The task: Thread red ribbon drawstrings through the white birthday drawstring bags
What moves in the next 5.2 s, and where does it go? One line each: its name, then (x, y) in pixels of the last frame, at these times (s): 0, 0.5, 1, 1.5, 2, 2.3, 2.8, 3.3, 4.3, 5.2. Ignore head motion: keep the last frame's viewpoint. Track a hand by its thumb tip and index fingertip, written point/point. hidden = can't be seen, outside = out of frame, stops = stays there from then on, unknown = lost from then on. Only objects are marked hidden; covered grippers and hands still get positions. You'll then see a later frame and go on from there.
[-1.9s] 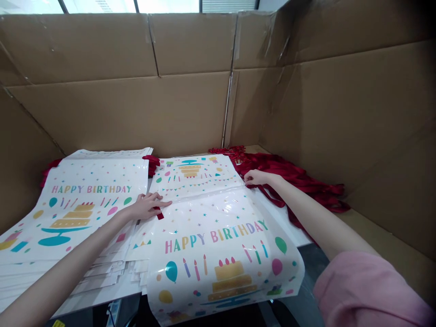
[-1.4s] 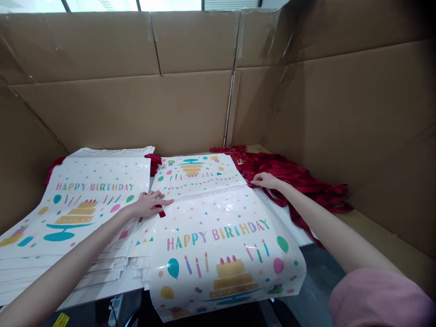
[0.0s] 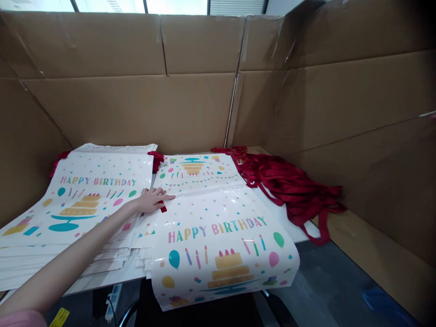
thin metal threading rod: (227, 169) (210, 166) (197, 174) stops
left hand: (163, 202)/(175, 197) (163, 202)/(174, 197) (162, 201)/(174, 196) (162, 202)/(174, 197) (163, 201)/(174, 196) (163, 201)/(174, 195) (163, 201)/(174, 196) (163, 201)/(174, 196) (163, 201)/(172, 188) (163, 202)/(171, 189)

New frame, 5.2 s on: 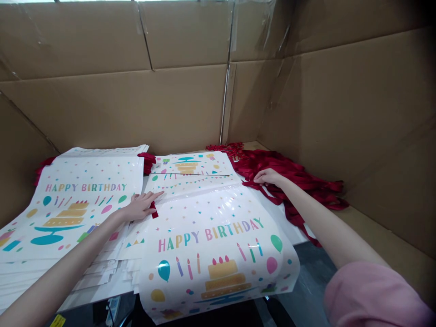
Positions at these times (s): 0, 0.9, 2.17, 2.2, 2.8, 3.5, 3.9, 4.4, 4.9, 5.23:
white birthday drawstring bag: (213, 234) (213, 234) (216, 236) (216, 236) (212, 239) (211, 235) (210, 236) (208, 236) (209, 237) (205, 244)
red ribbon drawstring: (251, 184) (251, 184) (236, 173) (155, 214) (155, 213) (155, 213) (152, 216) (155, 214) (150, 217) (135, 228)
left hand: (154, 207)/(163, 192) (155, 207)/(163, 193) (156, 210)/(163, 191) (156, 210)/(163, 191) (156, 214)/(162, 190) (157, 215)/(161, 191) (155, 217)/(159, 194) (148, 209)/(153, 192) (147, 202)/(149, 187) (149, 191)/(150, 178)
right hand: (253, 181)/(254, 181) (253, 182)/(254, 181) (238, 177)/(236, 173) (230, 178)/(228, 175) (150, 216)/(145, 212) (202, 180)/(203, 176) (203, 181)/(207, 175) (203, 182)/(206, 178) (200, 177)/(201, 174) (194, 171)/(194, 171)

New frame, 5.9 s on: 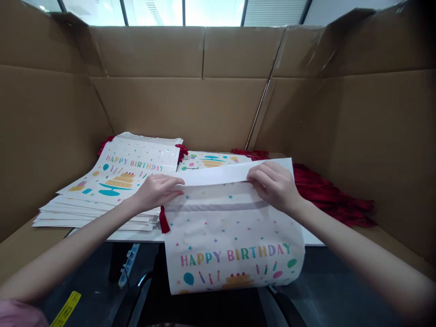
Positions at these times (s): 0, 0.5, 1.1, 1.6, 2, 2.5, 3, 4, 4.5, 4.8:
white birthday drawstring bag: (233, 236) (200, 293) hidden hidden hidden hidden hidden (62, 324) (102, 220) (118, 199)
red ribbon drawstring: (164, 221) (293, 245) (260, 229) (268, 218) (273, 219) (276, 228) (275, 231) (252, 260) (202, 191) (190, 164)
left hand: (181, 190)/(181, 188) (152, 204)/(153, 207) (117, 191)/(121, 194) (109, 186)/(109, 187) (104, 188)/(108, 184) (97, 191)/(103, 189) (93, 194)/(98, 191) outside/(7, 208) (49, 149)/(55, 149) (83, 132)/(84, 135)
right hand: (252, 175)/(249, 182) (264, 215)/(267, 214) (255, 207)/(253, 204) (270, 201)/(265, 188) (278, 199)/(274, 189) (280, 202)/(281, 197) (276, 202)/(279, 199) (242, 221)/(246, 219) (182, 160)/(191, 162) (172, 140)/(177, 141)

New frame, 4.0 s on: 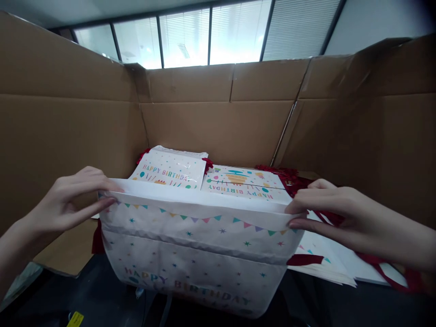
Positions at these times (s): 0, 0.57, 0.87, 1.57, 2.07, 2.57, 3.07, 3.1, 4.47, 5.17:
white birthday drawstring bag: (198, 256) (170, 231) (166, 221) (171, 198) (169, 196) (164, 184) (168, 181) stops
red ribbon drawstring: (304, 260) (243, 200) (224, 176) (213, 163) (211, 160) (211, 160) hidden hidden hidden hidden
red ribbon drawstring: hidden hidden hidden hidden hidden hidden hidden hidden (366, 209) (277, 130)
left hand: (112, 195)/(122, 193) (126, 157)/(126, 157) (140, 145)/(138, 148) (165, 142)/(165, 140) (173, 151)/(173, 152) (218, 174)/(221, 173) (296, 204)/(299, 205) (302, 205)/(304, 206) (370, 211)/(356, 206) (274, 127)/(270, 129)
right hand: (292, 224)/(292, 225) (226, 171)/(231, 174) (208, 154)/(211, 155) (191, 163)/(190, 157) (188, 166)/(187, 160) (196, 222)/(187, 214) (283, 221)/(276, 221) (293, 219)/(285, 220) (418, 227)/(415, 222) (435, 234)/(426, 231)

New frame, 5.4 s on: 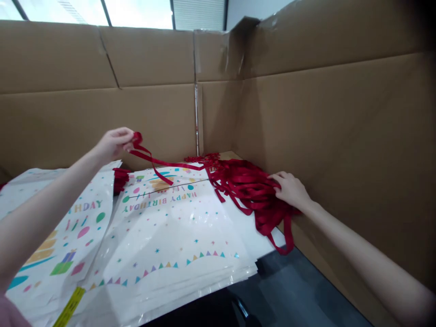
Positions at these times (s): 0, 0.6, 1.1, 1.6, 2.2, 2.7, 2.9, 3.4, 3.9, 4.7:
thin metal threading rod: (170, 188) (170, 188) (170, 188) (170, 188) (170, 188) (170, 187) (142, 190) (109, 239) (109, 247) (112, 264)
red ribbon drawstring: (139, 145) (132, 190) (171, 194) (186, 207) (171, 208) (179, 219) (183, 223) (177, 231) stops
left hand: (134, 134)/(131, 138) (117, 195)/(114, 202) (97, 224)/(88, 234) (155, 216)/(148, 225) (159, 196)/(156, 205) (163, 189)/(163, 190) (135, 196)/(137, 196) (79, 258)/(94, 249) (86, 259)/(101, 252) (88, 280)/(103, 273)
right hand: (275, 186)/(267, 179) (143, 188)/(155, 191) (233, 168)/(241, 168) (149, 199)/(145, 195) (167, 204)/(172, 212) (185, 207)/(191, 213) (188, 207)/(193, 212) (181, 213)/(185, 215) (181, 214)/(186, 211) (179, 217)/(179, 214)

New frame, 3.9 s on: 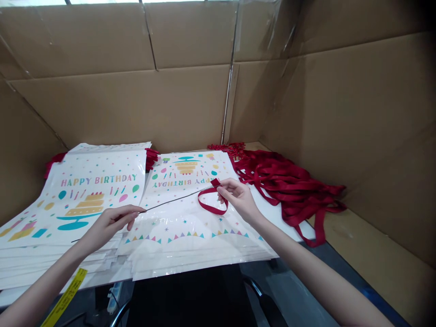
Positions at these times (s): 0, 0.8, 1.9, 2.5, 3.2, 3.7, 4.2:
thin metal threading rod: (155, 206) (159, 219) hidden (273, 247) (274, 257) stops
red ribbon drawstring: (213, 204) (214, 205) hidden (270, 259) (270, 257) (264, 258) (264, 258)
left hand: (136, 213)/(144, 212) (139, 228)/(147, 227) (211, 229)/(213, 213) (243, 224)/(243, 218) (239, 215)/(241, 217) stops

